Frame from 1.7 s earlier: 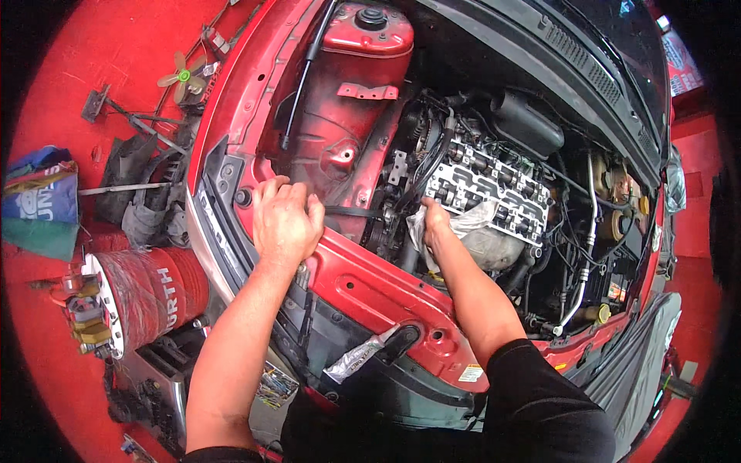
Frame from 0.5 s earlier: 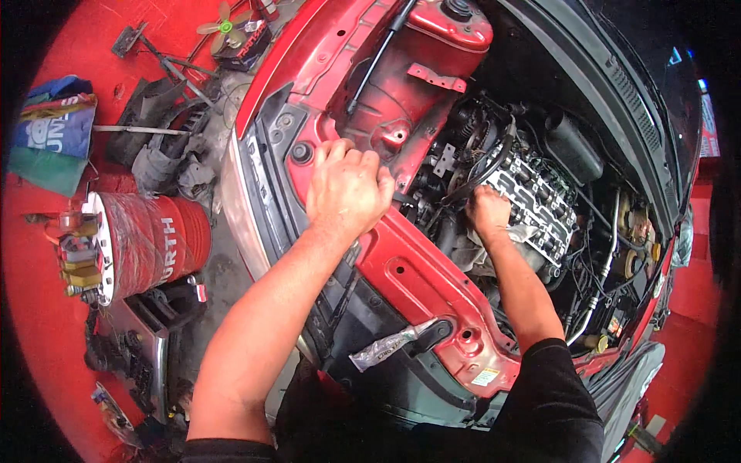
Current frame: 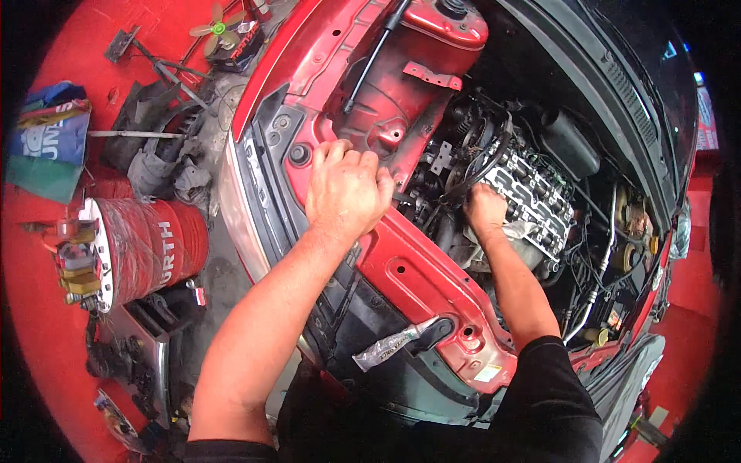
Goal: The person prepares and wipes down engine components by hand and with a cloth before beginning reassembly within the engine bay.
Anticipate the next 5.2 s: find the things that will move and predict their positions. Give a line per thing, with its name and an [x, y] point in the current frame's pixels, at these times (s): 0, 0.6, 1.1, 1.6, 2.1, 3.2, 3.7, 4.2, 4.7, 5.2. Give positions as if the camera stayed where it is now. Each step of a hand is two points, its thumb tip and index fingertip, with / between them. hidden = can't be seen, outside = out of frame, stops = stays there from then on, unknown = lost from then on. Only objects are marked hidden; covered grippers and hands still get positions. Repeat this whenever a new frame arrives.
white cloth rag: [479, 241] [491, 233] [459, 237] [480, 230] [484, 230] [451, 243] [468, 233] [466, 222] [473, 223] [484, 215]
left hand: [382, 171]/[365, 167] [379, 170]/[365, 163] [370, 170]/[358, 160] [362, 172]/[355, 159] [362, 169]/[354, 158] [354, 171]/[348, 160] [347, 174]/[343, 167] [352, 184]/[351, 173] [438, 151]/[439, 128] [471, 173]/[474, 174]
right hand: [471, 198]/[475, 194] [472, 200]/[475, 196] [465, 206]/[469, 213] [455, 197]/[460, 200] [458, 195]/[457, 197] [451, 206]/[447, 199] [453, 178]/[457, 174] [481, 197]/[485, 195] [484, 196]/[491, 190] [493, 189]/[500, 178]

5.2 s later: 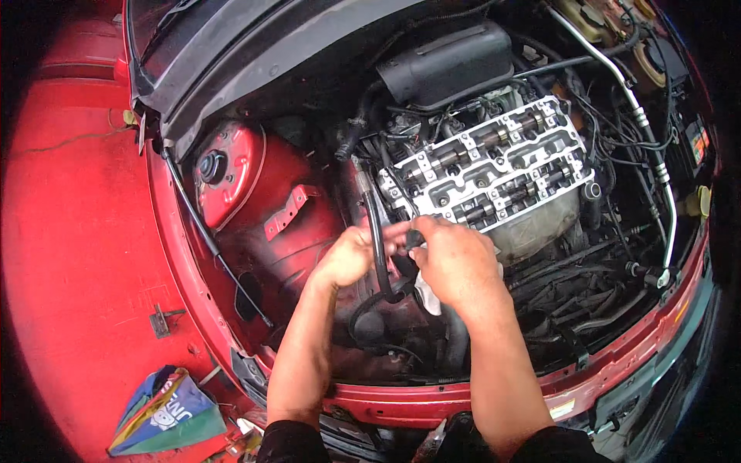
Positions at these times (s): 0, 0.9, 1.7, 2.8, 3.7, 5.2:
white cloth rag: [431, 294] [475, 264] [472, 267] [458, 268] [458, 266] [469, 271]
left hand: [397, 245]/[406, 235] [375, 171]/[374, 172] [367, 171]/[370, 169] [382, 173]/[377, 167] [382, 171]/[379, 167] [359, 186]/[357, 179]
right hand: [417, 256]/[417, 229] [413, 270]/[410, 236] [402, 270]/[398, 248] [390, 294]/[405, 280] [388, 294]/[402, 281] [373, 263]/[383, 255]

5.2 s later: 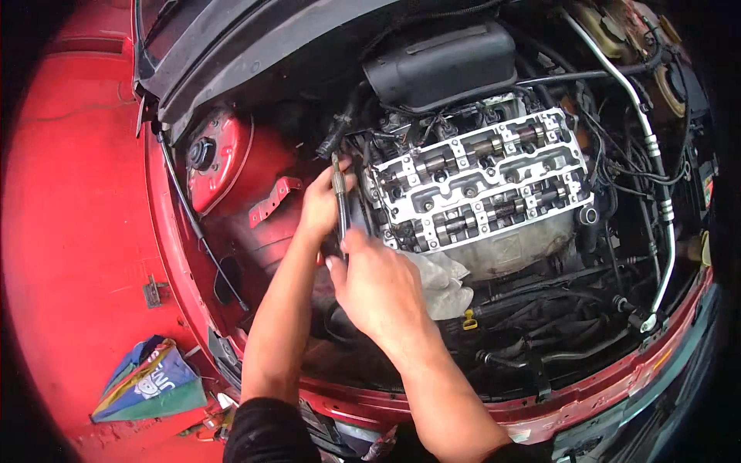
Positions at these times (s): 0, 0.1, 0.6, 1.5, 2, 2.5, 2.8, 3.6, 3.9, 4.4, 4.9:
white cloth rag: [438, 285] [426, 278] [264, 306] [357, 170] hidden hidden hidden hidden hidden hidden [316, 199]
left hand: [345, 179]/[346, 171] [314, 210]/[318, 199] [219, 234]/[235, 228] [363, 185]/[367, 174] [360, 171]/[356, 160] [364, 168]/[357, 166] [353, 175]/[355, 170] [358, 166]/[357, 164] [361, 172]/[358, 171] [369, 166]/[370, 166] [269, 196]/[277, 192]
right hand: [339, 263]/[352, 256] [310, 254]/[329, 244] [282, 290]/[296, 246] [347, 286]/[381, 255] [337, 286]/[364, 264] [341, 281]/[360, 267] [333, 283]/[352, 267] [338, 280]/[356, 264] [334, 282]/[359, 262] [337, 287]/[366, 265] [338, 288]/[365, 275]

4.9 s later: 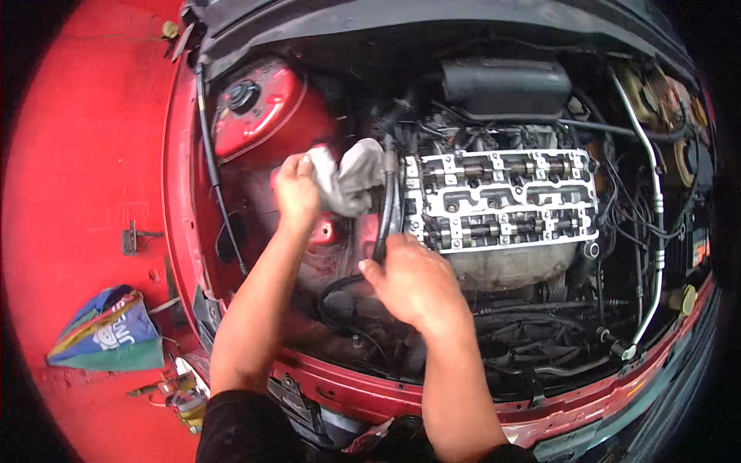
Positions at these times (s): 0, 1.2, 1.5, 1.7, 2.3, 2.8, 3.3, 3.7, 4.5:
white cloth rag: [345, 177] [346, 357] [475, 430] [517, 414] [499, 392] stops
left hand: [299, 162]/[307, 161] [286, 317]/[280, 301] [286, 313]/[277, 294] [391, 390]/[352, 336] [509, 427]/[521, 407] stops
right hand: [366, 267]/[391, 260] [359, 358]/[349, 310] [482, 436]/[487, 413] [509, 432]/[505, 415] [587, 217]/[597, 212] [619, 191]/[632, 191] [618, 203]/[633, 177] [626, 205]/[634, 178] [609, 247]/[630, 211]

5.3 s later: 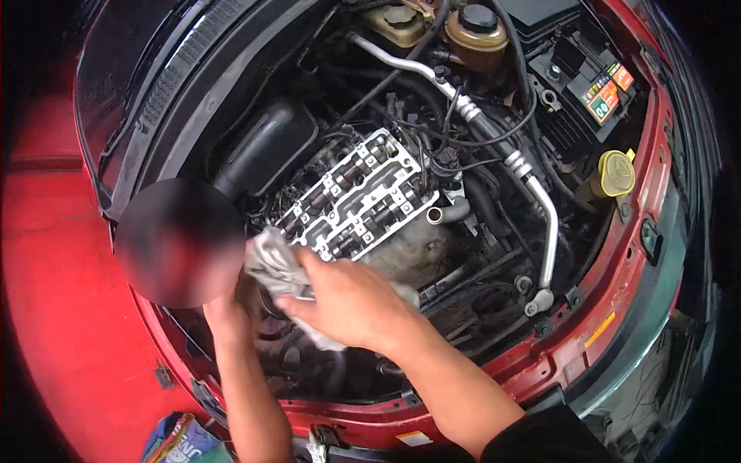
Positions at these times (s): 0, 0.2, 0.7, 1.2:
white cloth rag: [287, 275] [426, 274] [393, 293] [406, 292]
left hand: [242, 250]/[258, 235] [356, 153]/[357, 129] [392, 147]/[387, 131] [394, 146]/[388, 143]
right hand: [294, 307]/[310, 275] [325, 326]/[329, 328] [325, 323]/[327, 325] [327, 330]/[330, 332]

